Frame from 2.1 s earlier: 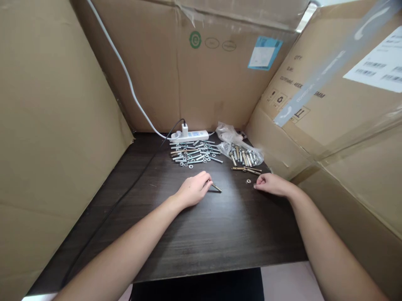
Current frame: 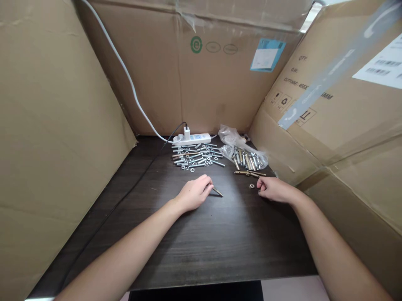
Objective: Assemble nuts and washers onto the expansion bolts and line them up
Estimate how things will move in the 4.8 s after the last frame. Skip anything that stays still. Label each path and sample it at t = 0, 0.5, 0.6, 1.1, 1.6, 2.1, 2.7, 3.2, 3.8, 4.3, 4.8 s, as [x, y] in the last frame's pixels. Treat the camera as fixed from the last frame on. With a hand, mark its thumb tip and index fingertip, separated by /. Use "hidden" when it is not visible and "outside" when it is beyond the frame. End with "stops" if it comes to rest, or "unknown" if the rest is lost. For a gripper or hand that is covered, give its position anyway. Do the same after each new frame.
long threaded bolt: [215, 191] [216, 190] [215, 183] [205, 180] [205, 178] [207, 186] [202, 183] [202, 182] [204, 189] [205, 190] [206, 192]
small metal washer: [259, 192] [254, 183] [240, 175] [215, 180] [214, 179] [209, 185] hidden hidden hidden hidden hidden
brass-colored expansion sleeve: [240, 172] [240, 172] [240, 172] [240, 172] [240, 172] [240, 172] [240, 172] [240, 172] [240, 172] [236, 170] [218, 191]
left hand: [213, 186]/[211, 189] [212, 184]/[210, 188] [209, 179]/[208, 185] [200, 175]/[199, 183] [200, 175]/[200, 183] [209, 184]/[208, 189] [205, 180]/[203, 189] [201, 187]/[205, 186] [204, 193]/[207, 191] [207, 193]/[208, 189] [209, 196]/[207, 194]
right hand: [263, 195]/[259, 190] [253, 187]/[254, 186] [241, 177]/[241, 177] [214, 179]/[215, 178] [214, 180]/[216, 179] [213, 180]/[212, 181] [237, 178]/[244, 181] [254, 173]/[257, 176] [244, 175]/[241, 173] [235, 174]/[234, 171] [216, 195]/[210, 192]

